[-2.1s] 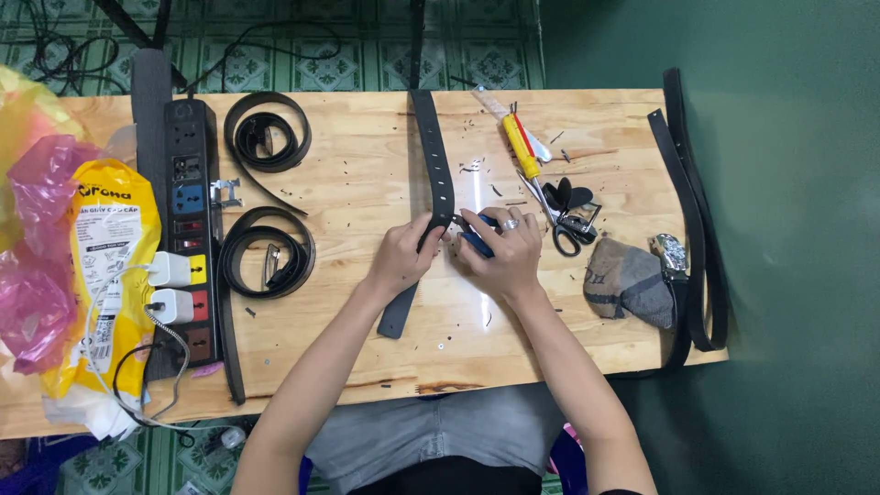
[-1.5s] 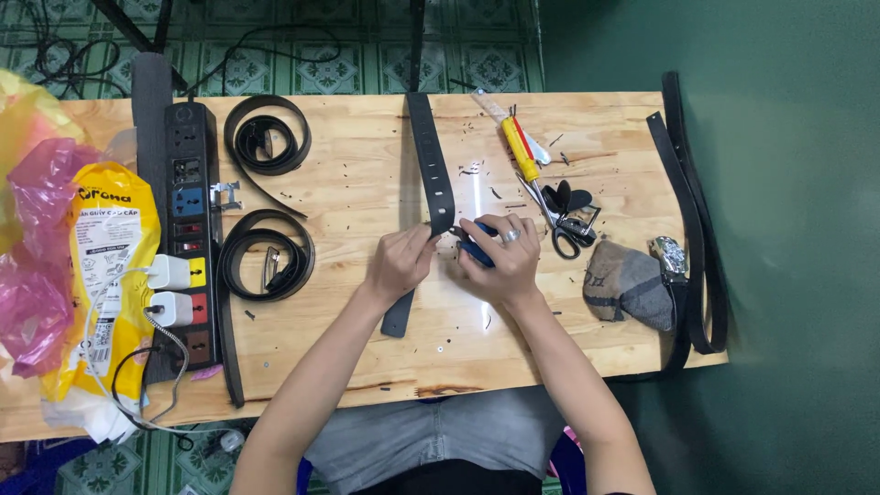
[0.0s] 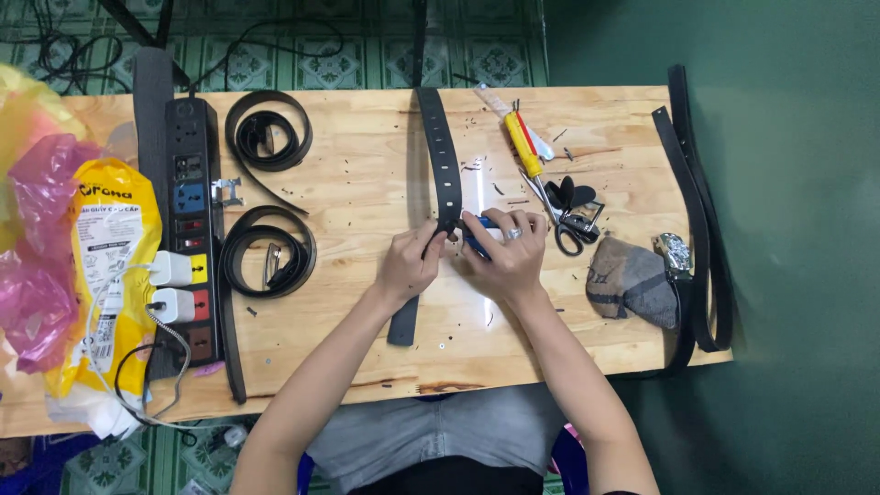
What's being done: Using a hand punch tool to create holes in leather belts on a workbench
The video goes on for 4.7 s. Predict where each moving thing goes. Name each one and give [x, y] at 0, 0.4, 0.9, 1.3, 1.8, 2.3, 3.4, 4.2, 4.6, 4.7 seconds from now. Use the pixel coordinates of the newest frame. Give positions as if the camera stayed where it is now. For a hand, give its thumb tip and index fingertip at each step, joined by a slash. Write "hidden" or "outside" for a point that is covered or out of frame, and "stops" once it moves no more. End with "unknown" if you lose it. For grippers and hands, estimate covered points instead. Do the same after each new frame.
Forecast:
left hand: [444, 232]/[441, 249] [445, 230]/[444, 249] [440, 228]/[445, 233] [446, 230]/[444, 239] [445, 227]/[443, 240] [442, 226]/[441, 244] [437, 223]/[443, 227] stops

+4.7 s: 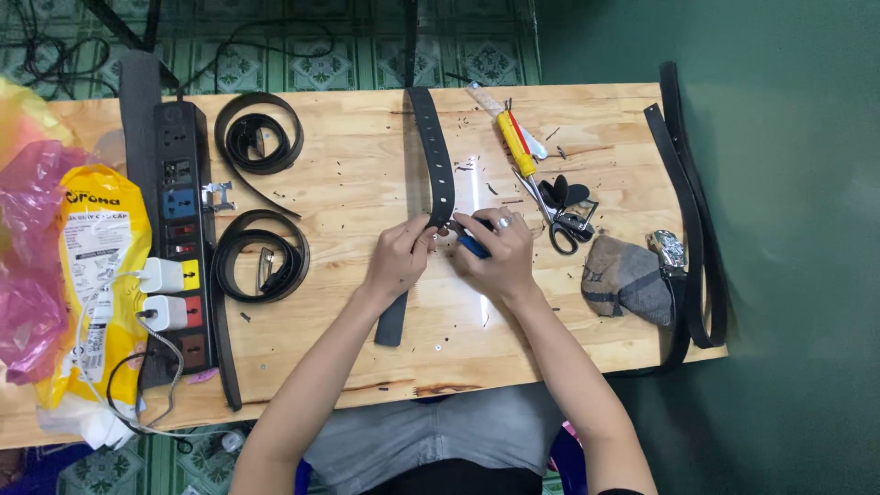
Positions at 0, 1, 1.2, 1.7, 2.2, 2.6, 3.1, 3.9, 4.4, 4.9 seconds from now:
black leather belt strap with punched holes: [443, 199] [441, 199] [440, 201] [445, 199] [442, 198] [441, 200] [435, 199] [440, 200] [435, 201] [423, 197]
left hand: [436, 226]/[436, 231] [436, 224]/[439, 225] [435, 225]/[438, 224] [430, 226]/[436, 226] [423, 228]/[431, 226] [425, 228]/[432, 228] [425, 224]/[428, 228] [431, 228]/[433, 231] [439, 231]/[443, 206] [427, 219]/[436, 229]

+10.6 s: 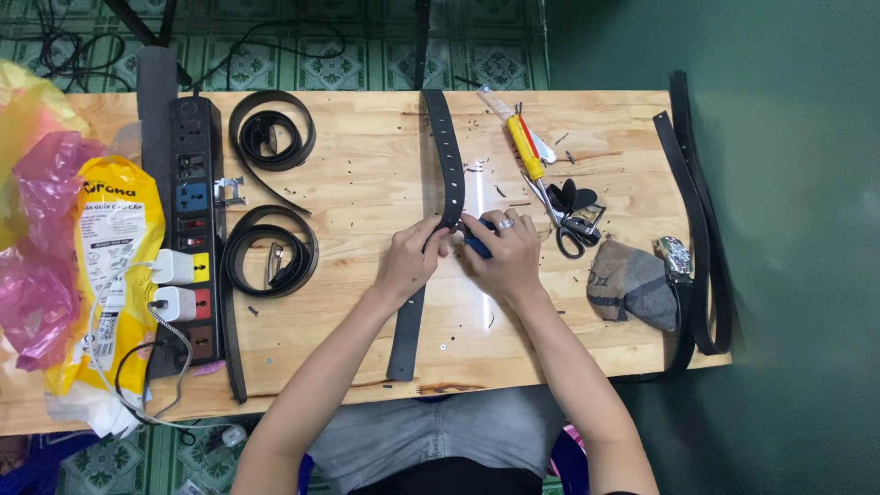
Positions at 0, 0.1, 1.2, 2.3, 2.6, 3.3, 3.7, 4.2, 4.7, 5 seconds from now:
black leather belt strap with punched holes: [454, 201] [455, 200] [455, 201] [455, 202] [454, 199] [420, 201] [439, 202] [454, 204] stops
left hand: [445, 230]/[450, 227] [447, 231]/[451, 228] [446, 236]/[450, 221] [444, 230]/[453, 229] [445, 231]/[451, 225] [419, 214]/[426, 207] [438, 220]/[445, 215] [450, 231]/[458, 229] stops

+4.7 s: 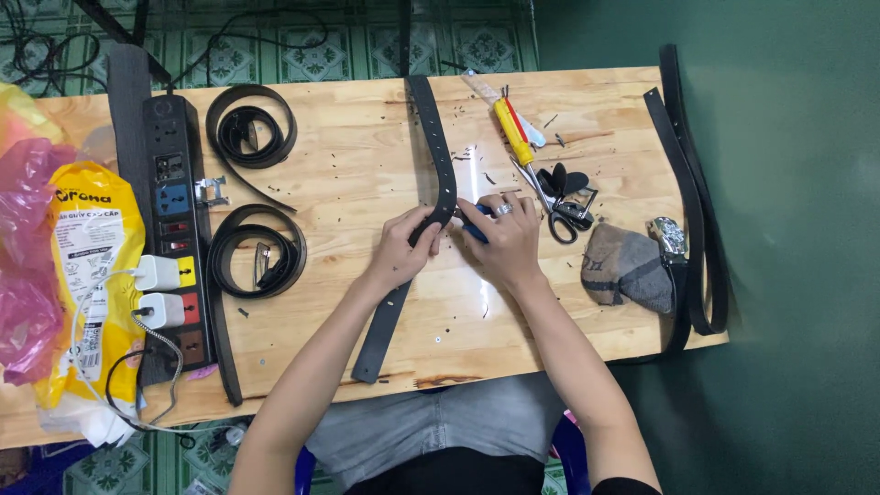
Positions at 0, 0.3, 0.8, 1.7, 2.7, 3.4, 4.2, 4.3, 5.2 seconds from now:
black leather belt strap with punched holes: [447, 195] [447, 195] [449, 196] [448, 195] [450, 196] [448, 195] [449, 195] [448, 195] [429, 195]
left hand: [439, 223]/[451, 219] [437, 222]/[449, 219] [440, 225]/[449, 230] [439, 223]/[447, 223] [439, 223]/[450, 221] [438, 224]/[448, 222] [440, 226]/[450, 219] [441, 226]/[451, 219] [424, 208]/[433, 198]

